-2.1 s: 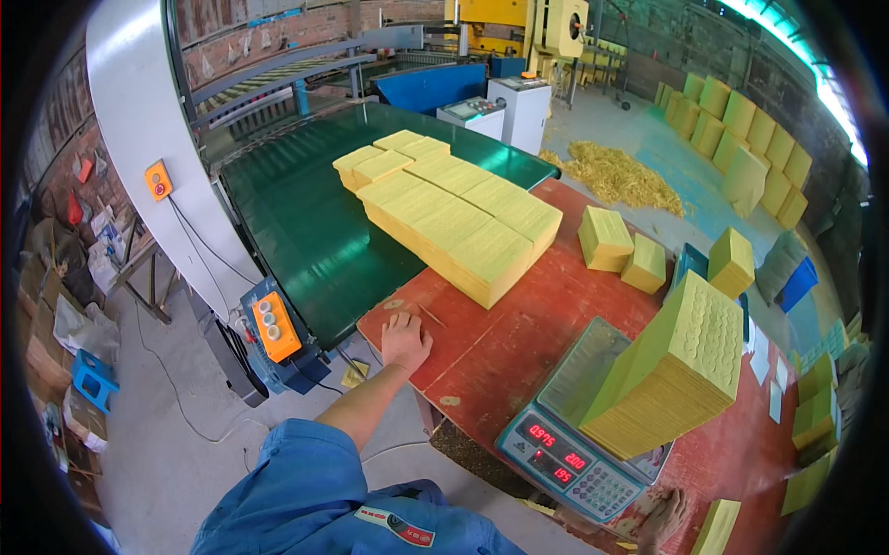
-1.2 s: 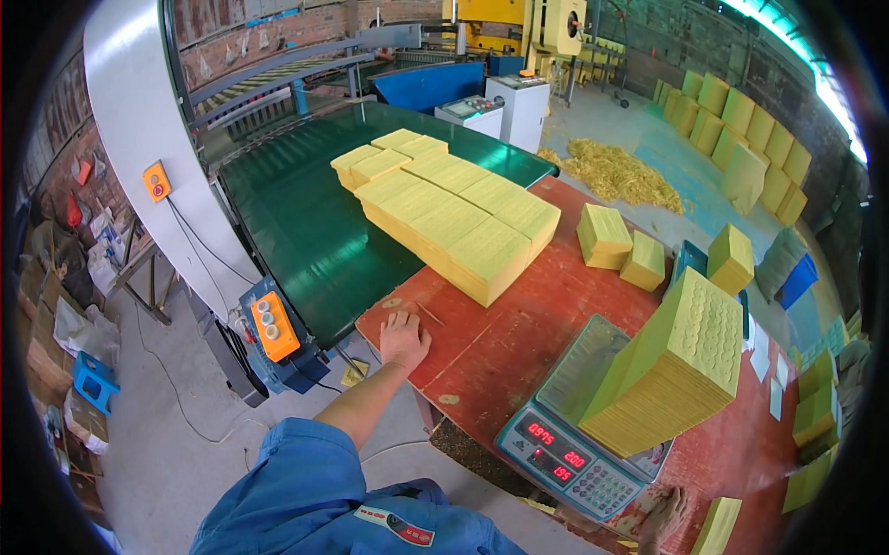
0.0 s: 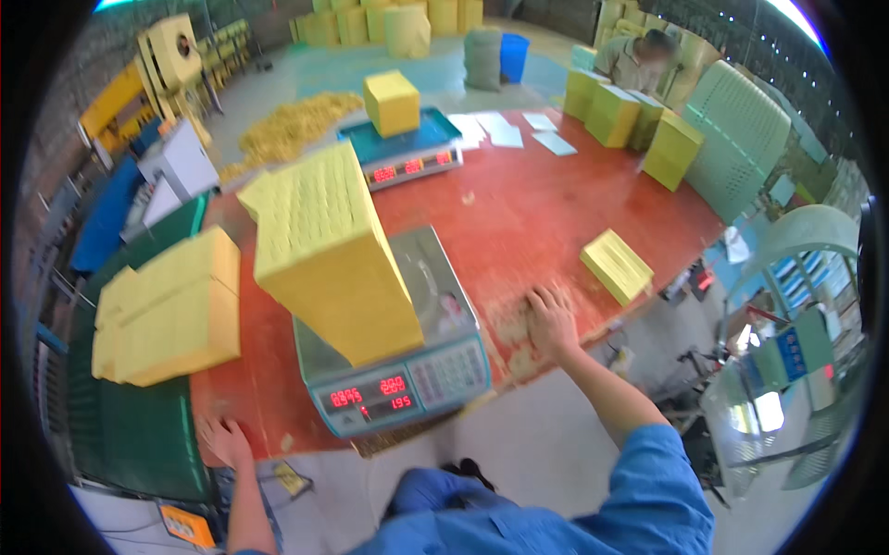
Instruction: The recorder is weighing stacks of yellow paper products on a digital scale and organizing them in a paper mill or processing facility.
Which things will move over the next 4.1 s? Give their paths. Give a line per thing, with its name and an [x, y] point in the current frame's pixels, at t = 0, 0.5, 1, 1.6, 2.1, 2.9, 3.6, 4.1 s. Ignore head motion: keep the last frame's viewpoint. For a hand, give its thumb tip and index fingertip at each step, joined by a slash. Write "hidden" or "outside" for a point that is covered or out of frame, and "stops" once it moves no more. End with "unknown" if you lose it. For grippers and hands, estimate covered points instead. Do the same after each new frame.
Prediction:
left hand: [224, 421]/[216, 415] [239, 406]/[234, 394] [113, 446]/[116, 433] [406, 496]/[406, 486] [284, 411]/[266, 345] [320, 265]/[329, 201] [316, 276]/[325, 214] [316, 274]/[318, 213]
right hand: [537, 312]/[533, 292] [555, 302]/[550, 289] [563, 291]/[564, 277] [538, 326]/[540, 306] [553, 329]/[546, 313] [555, 329]/[549, 313] [435, 265]/[409, 228] [420, 265]/[392, 241]

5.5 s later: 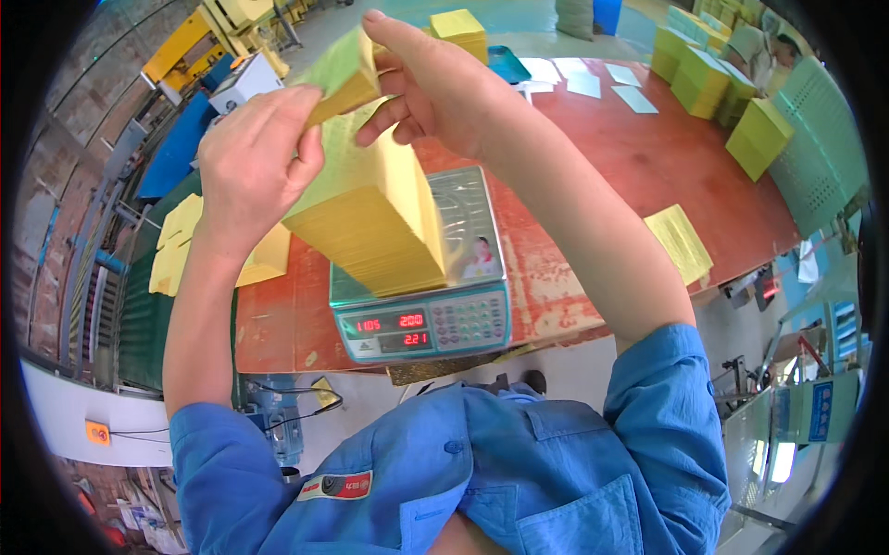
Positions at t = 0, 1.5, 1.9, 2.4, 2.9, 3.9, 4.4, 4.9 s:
thin bundle of yellow paper: [338, 76] [570, 256] stops
few embossed yellow sheets: hidden hidden hidden hidden [341, 145] [408, 244] hidden hidden
left hand: [307, 123]/[317, 87] [282, 297]/[277, 285] [320, 199]/[323, 140] [325, 200]/[334, 168] [325, 197]/[329, 177] [435, 341]/[431, 338] [263, 251]/[260, 230] [261, 269]/[233, 239]
right hand: [371, 42]/[359, 82] [651, 253]/[649, 239] [647, 261]/[646, 247] [644, 260]/[642, 247] [644, 260]/[643, 247] [587, 259]/[560, 248] [610, 248]/[605, 221] [634, 245]/[641, 232]

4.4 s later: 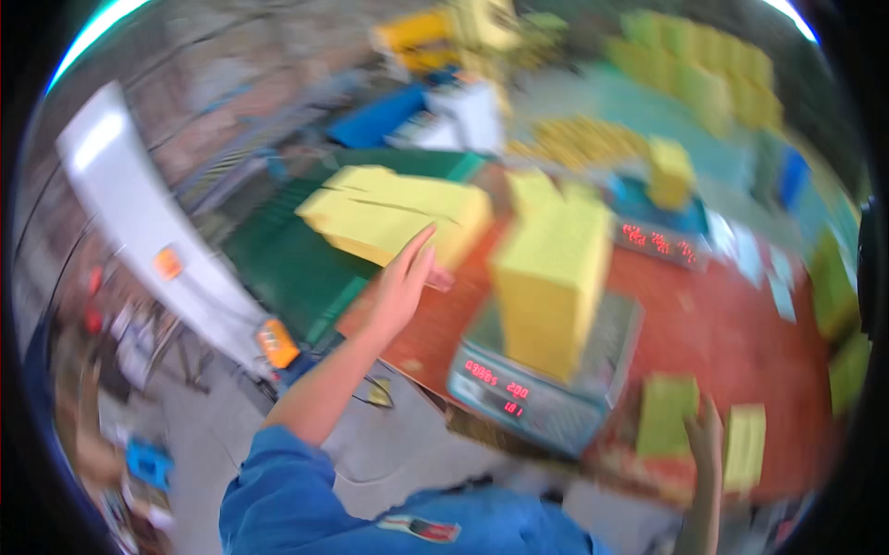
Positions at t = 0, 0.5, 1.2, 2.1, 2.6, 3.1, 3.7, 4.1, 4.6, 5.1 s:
tall stack of yellow paper: [551, 277] [551, 277] [551, 277] [551, 277] [551, 277] [551, 277] [551, 277] [537, 302] [552, 310] [715, 374]
left hand: [440, 265]/[442, 244] [412, 269]/[404, 231] [416, 349]/[412, 336] [402, 344]/[400, 335] [406, 348]/[405, 337] [406, 346]/[404, 335] [432, 211]/[438, 230] [542, 239]/[543, 254] [520, 244]/[524, 257] [610, 319]/[620, 308]
right hand: [689, 416]/[698, 391] [706, 424]/[718, 415] [709, 437]/[721, 426] [710, 432]/[713, 420] [713, 443]/[716, 430] [711, 439]/[713, 427] [663, 320]/[659, 305] [598, 294]/[583, 292] [539, 383]/[520, 372] [704, 416]/[684, 406]

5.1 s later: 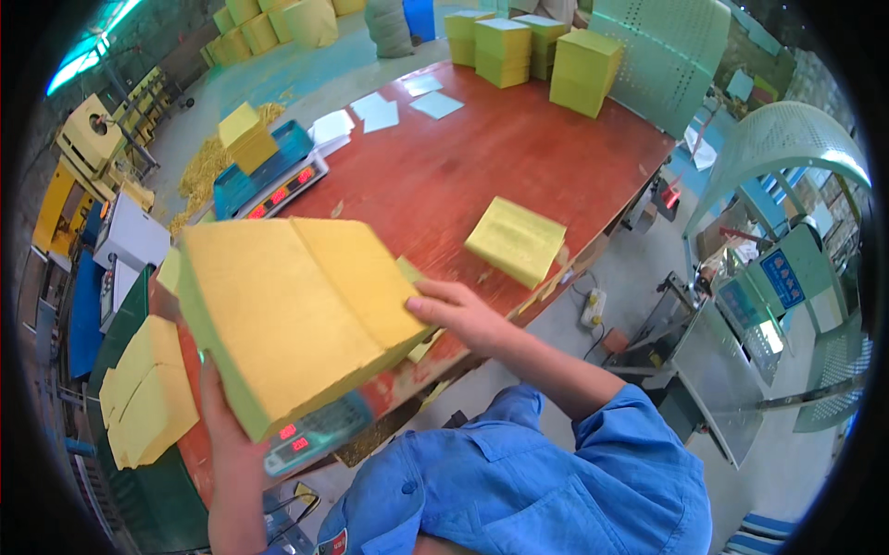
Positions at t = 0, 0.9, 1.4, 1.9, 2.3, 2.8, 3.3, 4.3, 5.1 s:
tall stack of yellow paper: [299, 312] [569, 77] [561, 79] [551, 75] [556, 81] stops
left hand: [216, 357]/[234, 326] [560, 58]/[544, 81] [577, 125]/[538, 98] [558, 117]/[525, 90] [582, 132]/[570, 112] [497, 380]/[491, 373] outside/[434, 553] [200, 470]/[174, 448] [166, 410]/[158, 395]
right hand: [410, 299]/[399, 302] [583, 130]/[586, 126] [583, 121]/[593, 110] [574, 121]/[584, 106] [582, 122]/[581, 115] [559, 146]/[549, 141] [405, 472]/[401, 482] [270, 496]/[261, 494] [252, 476]/[240, 473]

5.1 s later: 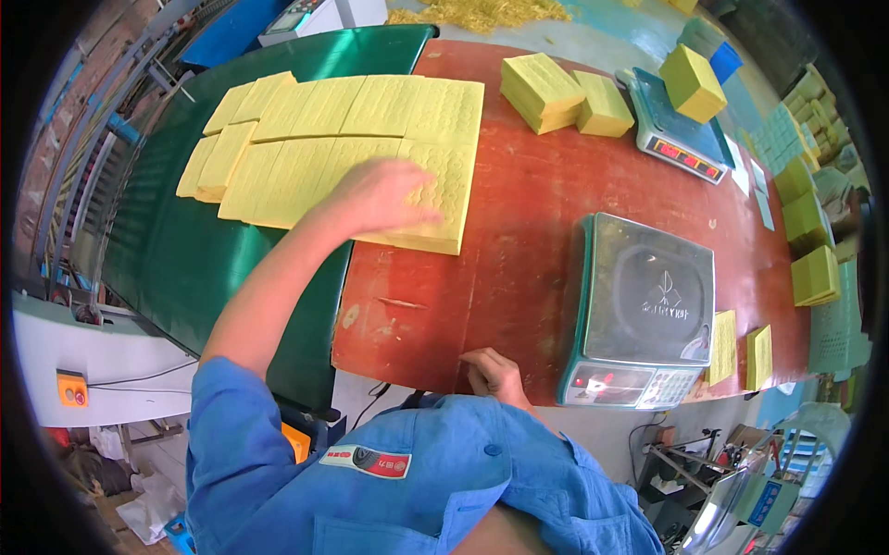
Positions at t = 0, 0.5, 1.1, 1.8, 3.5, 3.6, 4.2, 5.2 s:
short block of yellow paper: [433, 197] [436, 205] [472, 369] [457, 371] [699, 293] [696, 285] [684, 293] [689, 353]
short block of yellow paper: [447, 111] [447, 111] [447, 111] [447, 111] [447, 111] [447, 111] [447, 111] [452, 335]
left hand: [427, 210]/[426, 180] [442, 179]/[436, 171] [473, 353]/[482, 321] [455, 402]/[419, 347] [650, 281]/[664, 283] [666, 271]/[676, 275] [493, 147]/[459, 125] [453, 424]/[495, 398]
right hand: [476, 369]/[466, 358] [475, 367]/[466, 358] [490, 430]/[476, 421] [503, 395]/[487, 375] [727, 336]/[734, 317] [737, 322]/[741, 305] [720, 321]/[730, 298] [506, 332]/[506, 294]

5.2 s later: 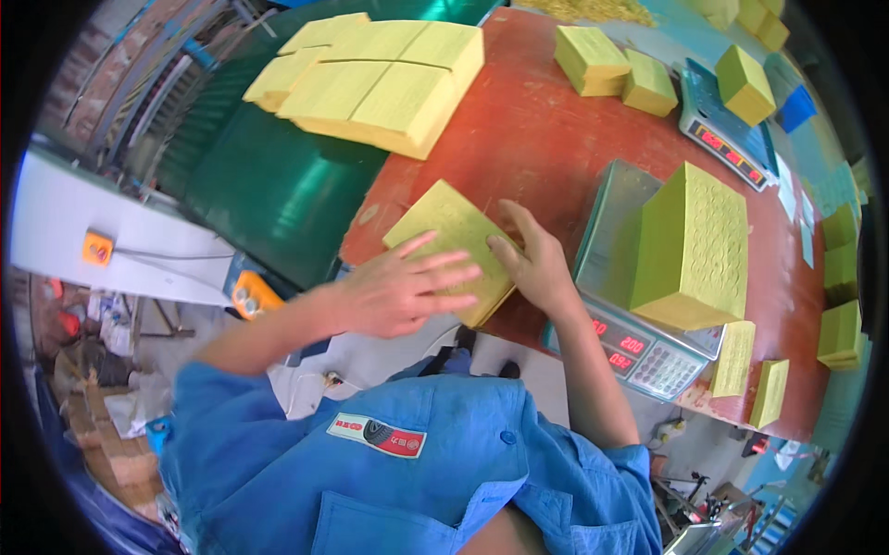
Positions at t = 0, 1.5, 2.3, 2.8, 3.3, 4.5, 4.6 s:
short block of yellow paper: [453, 250] [685, 187] [731, 201] [730, 206] [712, 190] [730, 195] [730, 195]
left hand: [426, 327]/[472, 304] [660, 202]/[647, 143] [755, 153]/[723, 165] [741, 158]/[697, 152] [662, 154]/[662, 148] [601, 135]/[599, 126] [508, 155]/[494, 133]
right hand: [498, 242]/[506, 208] [736, 250]/[711, 220] [748, 219]/[730, 216] [741, 221]/[720, 224] [748, 219]/[730, 197] [770, 276]/[767, 246] [770, 313]/[776, 290]

